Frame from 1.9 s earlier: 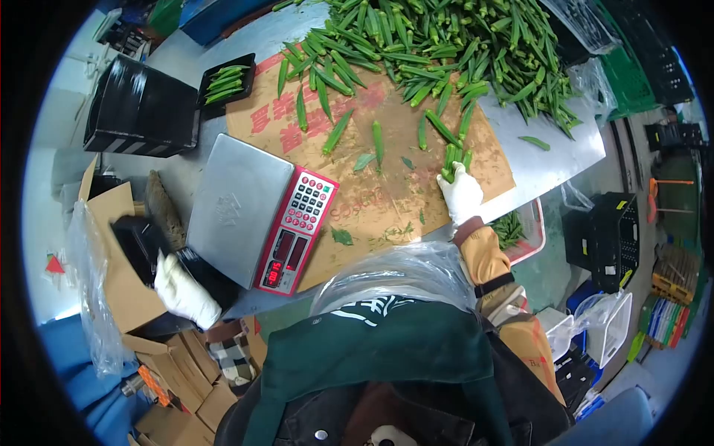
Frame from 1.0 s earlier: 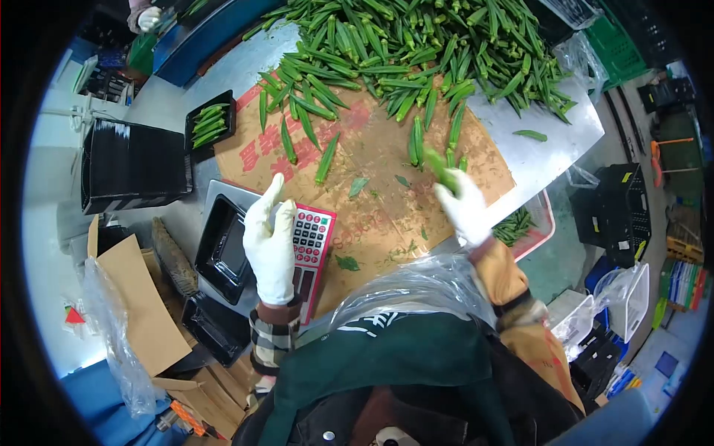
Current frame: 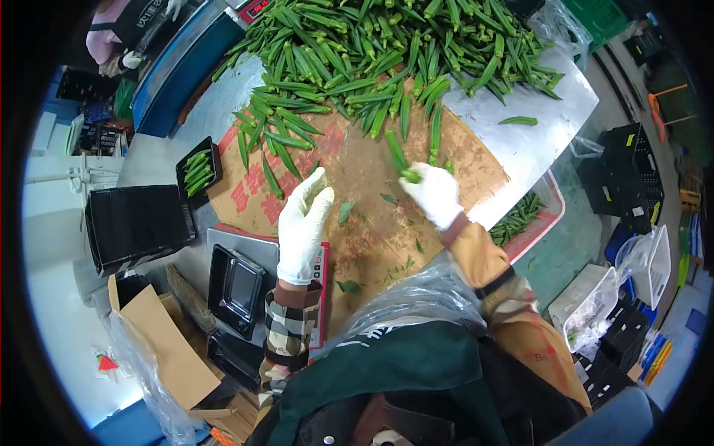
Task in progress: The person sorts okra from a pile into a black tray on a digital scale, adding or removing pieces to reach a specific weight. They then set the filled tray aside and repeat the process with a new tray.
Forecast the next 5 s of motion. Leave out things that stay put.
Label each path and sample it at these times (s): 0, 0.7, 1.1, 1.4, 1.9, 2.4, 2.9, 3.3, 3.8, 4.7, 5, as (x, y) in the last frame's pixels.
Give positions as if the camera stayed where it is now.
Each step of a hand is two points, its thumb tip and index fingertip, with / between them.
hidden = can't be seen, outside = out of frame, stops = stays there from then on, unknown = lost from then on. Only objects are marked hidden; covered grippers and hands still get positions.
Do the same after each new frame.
heap of okra pods: hidden hidden hidden outside (406, 7) (379, 157) (387, 201) (395, 203) (391, 189) (369, 206) (369, 206)
green okra pod: (435, 134) (428, 125) (555, 158) hidden hidden hidden hidden hidden hidden hidden hidden
left hand: (327, 192)/(319, 173) (298, 183)/(299, 170) (296, 81)/(305, 72) outside (407, 31)/outside (361, 162)/(361, 132) (373, 264)/(371, 224) (389, 282)/(385, 254) (408, 242)/(411, 215) (379, 269)/(395, 248) (383, 275)/(385, 250)
right hand: (404, 180)/(413, 177) (426, 142)/(439, 127) (539, 153)/(543, 146) (484, 23)/(488, 8) (429, 24)/(430, 2) (403, 162)/(382, 136) (444, 231)/(418, 201) (451, 229)/(437, 216) (448, 197)/(458, 182) (418, 218)/(386, 216) (405, 234)/(378, 229)

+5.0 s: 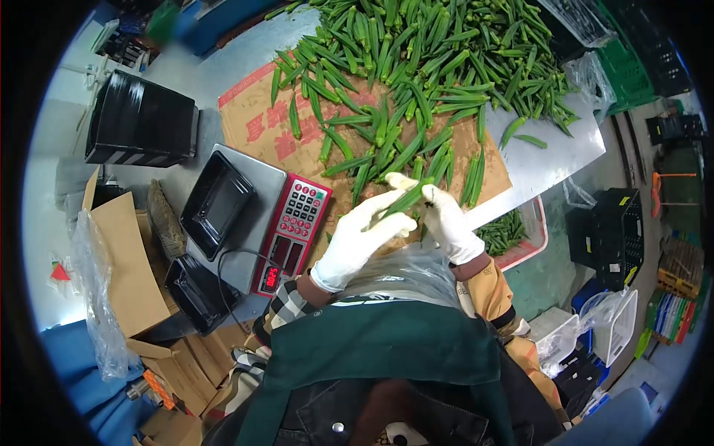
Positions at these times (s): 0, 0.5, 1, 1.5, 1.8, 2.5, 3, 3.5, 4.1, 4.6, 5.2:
green okra pod: (406, 200) (205, 203) (209, 212) stops
heap of okra pods: (396, 153) (407, 153) (459, 185) (523, 225) (524, 236) hidden hidden hidden hidden hidden hidden
large heap of okra pods: hidden hidden hidden hidden (450, 25) (419, 24) (416, 76) (457, 139) (460, 165) (448, 165) (448, 165)
left hand: (397, 213)/(401, 193) (201, 217)/(185, 205) (299, 198)/(292, 172) (431, 229)/(424, 219) (453, 209)/(450, 187) (411, 6)/outside (419, 55)/(409, 34) (476, 187)/(480, 142) (459, 213)/(461, 191) (444, 196)/(443, 180) (453, 189)/(452, 175)
right hand: (422, 185)/(395, 178) (330, 194)/(318, 152) (417, 184)/(411, 163) (519, 218)/(519, 195) (536, 167)/(539, 147) (432, 8)/outside (423, 52)/(425, 35) (492, 165)/(483, 127) (511, 193)/(518, 158) (496, 170)/(506, 147) (505, 159)/(483, 150)

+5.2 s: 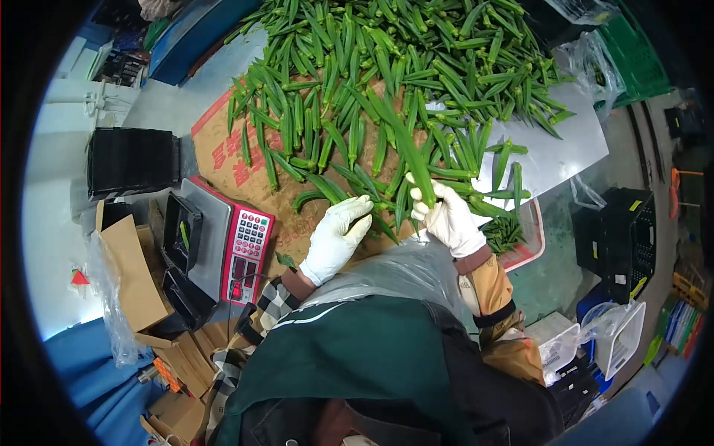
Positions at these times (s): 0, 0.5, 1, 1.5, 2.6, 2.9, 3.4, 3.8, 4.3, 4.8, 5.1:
bunch of okra pods: hidden hidden (517, 185) (480, 183) (387, 229) (379, 230) (378, 226) (374, 218) (360, 229) (365, 233) (364, 234)
long okra pod: (413, 162) (498, 181) hidden hidden hidden hidden hidden hidden hidden hidden hidden
left hand: (368, 223)/(369, 206) (380, 224)/(384, 207) (383, 231)/(389, 216) (406, 219)/(408, 200) (402, 219)/(412, 215) (394, 216)/(404, 212) (392, 213)/(403, 208) (378, 200)/(390, 190) (375, 206)/(385, 202) stops
right hand: (433, 185)/(409, 175) (502, 208)/(483, 192) (514, 199)/(526, 190) (483, 216)/(474, 201) (495, 180)/(500, 168) (474, 147)/(479, 144) (464, 160)/(475, 146) (414, 218)/(420, 198) (455, 199)/(463, 171) (519, 203)/(505, 202) (524, 209)/(498, 216)

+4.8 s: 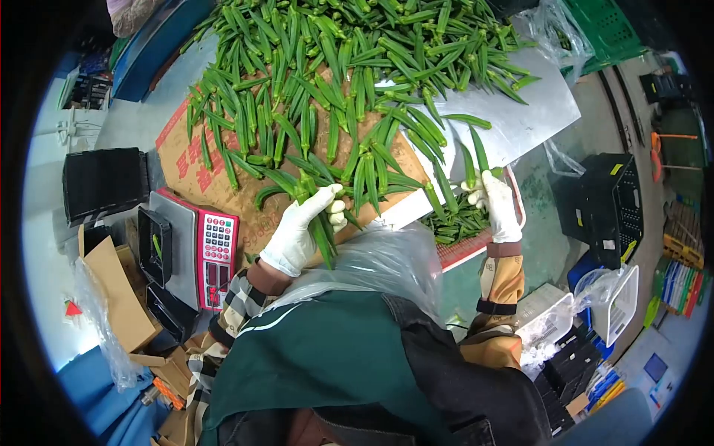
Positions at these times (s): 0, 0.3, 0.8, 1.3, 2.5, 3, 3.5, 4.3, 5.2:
bunch of okra pods: (318, 221) (317, 221) (309, 225) (305, 230) (282, 239) (272, 238) (262, 247) (260, 247) (212, 243)
left hand: (327, 192)/(341, 189) (325, 192)/(340, 188) (314, 198)/(327, 190) (309, 205)/(322, 197) (280, 214)/(293, 207) (263, 218)/(282, 199) (256, 227)/(277, 210) (252, 225)/(274, 210) (210, 228)/(225, 204)
right hand: (485, 172)/(470, 174) (490, 177)/(461, 188) (367, 205)/(375, 205) (468, 187)/(473, 179) (411, 183)/(406, 181) (302, 240)/(301, 244) (364, 190)/(370, 179) (354, 205)/(338, 212) (284, 251)/(285, 255)

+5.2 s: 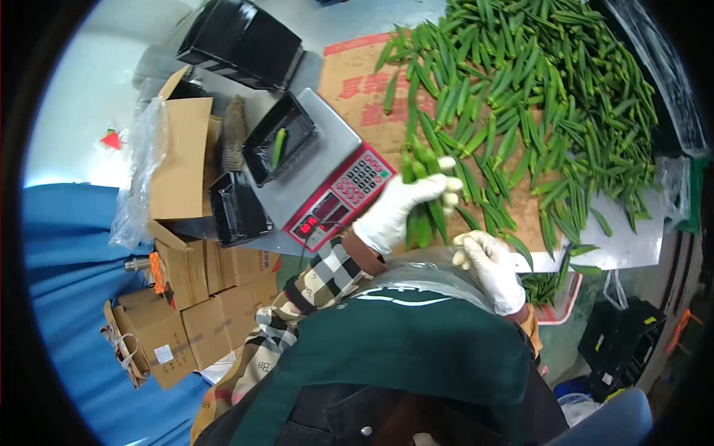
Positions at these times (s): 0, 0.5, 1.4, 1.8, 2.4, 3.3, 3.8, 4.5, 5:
bunch of okra pods: (423, 194) (278, 126) (273, 140) stops
small bunch of okra pods: hidden hidden (463, 217) (448, 212) (439, 215) (431, 208) (435, 210) (454, 213) (294, 125)
left hand: (441, 181)/(449, 167) (295, 129)/(267, 104) (464, 213)/(472, 206) (456, 206)/(464, 206) (448, 201)/(460, 212) (443, 197)/(447, 198) (445, 197)/(453, 194) (445, 198)/(458, 198) (299, 118)/(292, 113)
right hand: (464, 242)/(456, 244) (501, 236)/(500, 229) (482, 244)/(492, 228) (493, 219)/(508, 206) (499, 220)/(500, 210) (506, 161)/(519, 156) (525, 193)/(521, 183) (479, 216)/(471, 205) (483, 213)/(478, 204)

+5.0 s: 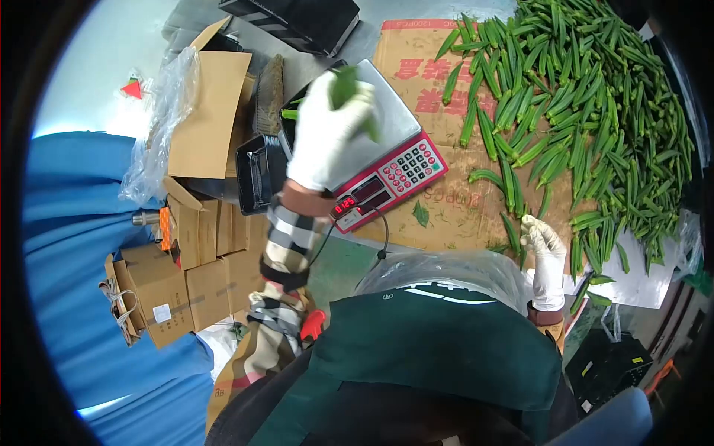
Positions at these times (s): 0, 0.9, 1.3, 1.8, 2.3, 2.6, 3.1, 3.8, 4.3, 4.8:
black plastic tray: (303, 111) (303, 111) (303, 111) (323, 109) (318, 108) (328, 104) (390, 10) (398, 10) stops
bunch of okra pods: (319, 109) (319, 109) (319, 109) (322, 113) (323, 120) (328, 111) (386, 13) (396, 11) stops
small bunch of okra pods: (351, 98) (329, 114) (329, 114) (331, 110) (328, 109) (332, 102) (389, 11) (399, 11) stops
left hand: (377, 95)/(365, 86) (230, 215)/(229, 214) (276, 181)/(266, 182) (306, 136)/(283, 118) (298, 118)/(281, 112) (303, 132)/(306, 132) (376, 26)/(382, 30) (465, 87)/(470, 91) (435, 116)/(444, 113) (268, 160)/(275, 170)
right hand: (531, 230)/(527, 219) (504, 231)/(500, 221) (501, 230)/(499, 219) (495, 226)/(492, 217) (501, 224)/(500, 215) (492, 221)/(491, 211) (506, 195)/(506, 186) (499, 229)/(505, 194) (566, 306)/(587, 285) (538, 220)/(546, 196)

